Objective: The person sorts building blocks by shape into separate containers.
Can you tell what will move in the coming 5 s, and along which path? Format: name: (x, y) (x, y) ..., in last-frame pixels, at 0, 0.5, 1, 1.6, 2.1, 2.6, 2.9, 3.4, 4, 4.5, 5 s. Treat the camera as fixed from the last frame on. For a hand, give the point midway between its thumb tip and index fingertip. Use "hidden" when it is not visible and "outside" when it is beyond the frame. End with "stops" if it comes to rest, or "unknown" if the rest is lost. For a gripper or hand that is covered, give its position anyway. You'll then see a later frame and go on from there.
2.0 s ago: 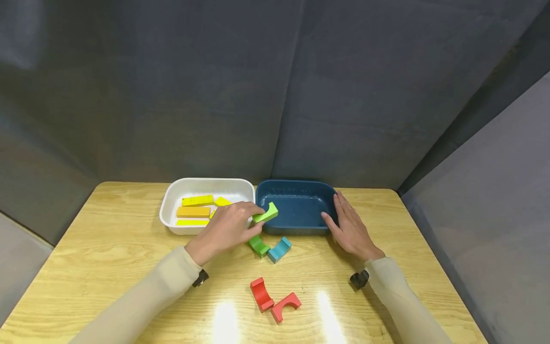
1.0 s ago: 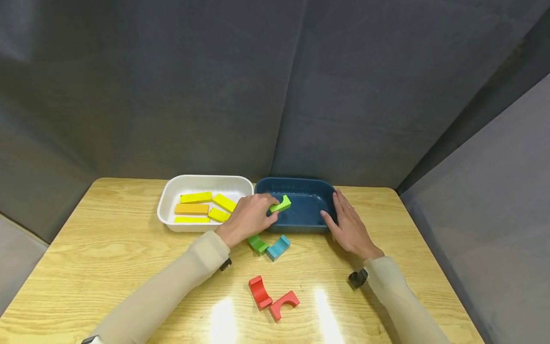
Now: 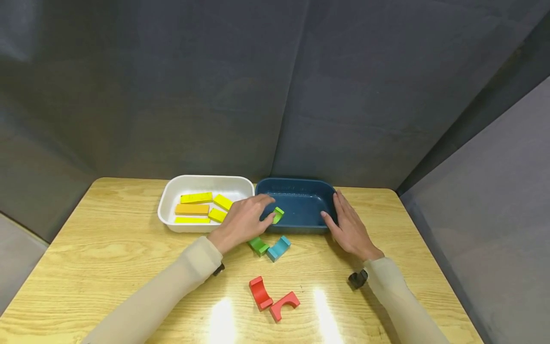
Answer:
left hand: (283, 206) (279, 210) (271, 214) (265, 225) (264, 240) (272, 247) (272, 246) (270, 246) (266, 249) (267, 248) (272, 240)

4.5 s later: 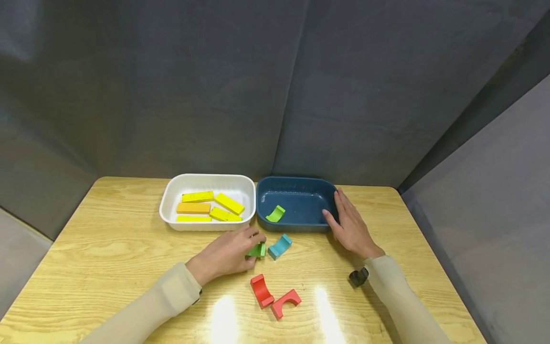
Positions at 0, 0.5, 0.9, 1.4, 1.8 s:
green arch block: (257, 250) (262, 241) (269, 226) (276, 208) (283, 198)
left hand: (268, 247) (273, 238) (279, 225) (286, 207) (292, 199)

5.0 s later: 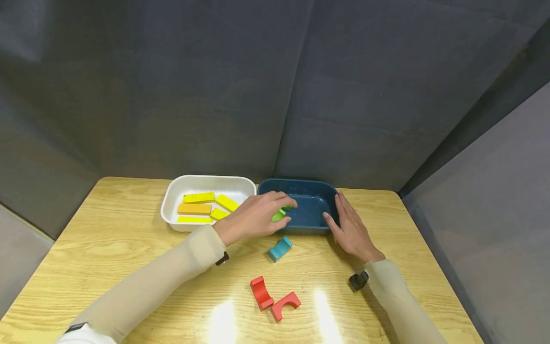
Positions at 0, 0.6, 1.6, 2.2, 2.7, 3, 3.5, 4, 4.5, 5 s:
left hand: (301, 213) (285, 233) (269, 273) (271, 284) (272, 287) (272, 289) (273, 289) (273, 288) (270, 288) (269, 280)

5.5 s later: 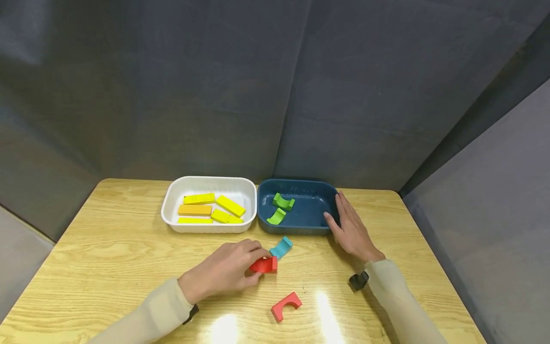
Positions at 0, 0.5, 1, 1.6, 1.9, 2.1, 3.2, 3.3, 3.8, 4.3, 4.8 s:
red arch block: (265, 266) (279, 234) (293, 218) (301, 212) (301, 209) (302, 209) (299, 222) stops
left hand: (273, 263) (286, 234) (298, 217) (304, 211) (306, 209) (306, 208) (307, 209) (306, 210) (301, 219) (293, 231) (280, 240)

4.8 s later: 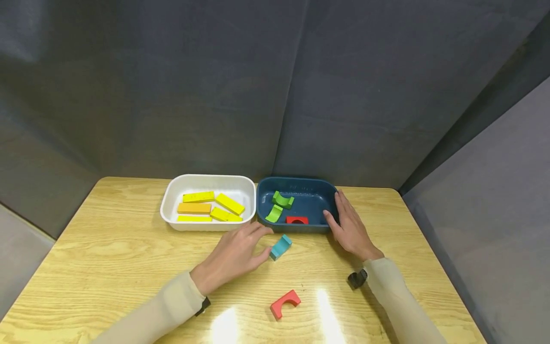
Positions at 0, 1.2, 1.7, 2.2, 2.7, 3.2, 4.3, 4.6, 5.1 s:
light blue arch block: (280, 247) (280, 247) (283, 245) (282, 245) (285, 241) (289, 225) (310, 196) (314, 191) (315, 190)
left hand: (279, 238) (290, 248) (287, 251) (286, 250) (288, 246) (291, 232) (312, 203) (316, 198) (317, 195)

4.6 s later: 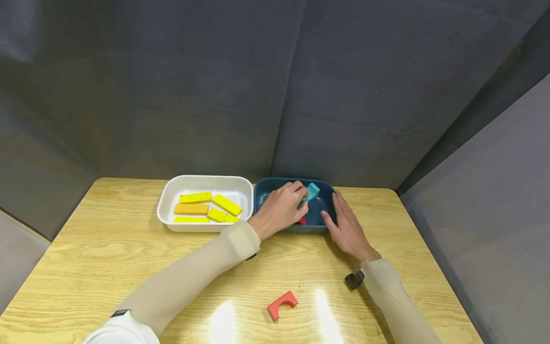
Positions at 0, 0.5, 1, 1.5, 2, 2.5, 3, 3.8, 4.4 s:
light blue arch block: (311, 192) (312, 190) (312, 191) (306, 203) (300, 205) stops
left hand: (314, 199) (315, 195) (317, 196) (316, 198) (311, 201) (310, 204) (305, 215) (296, 252) (298, 282)

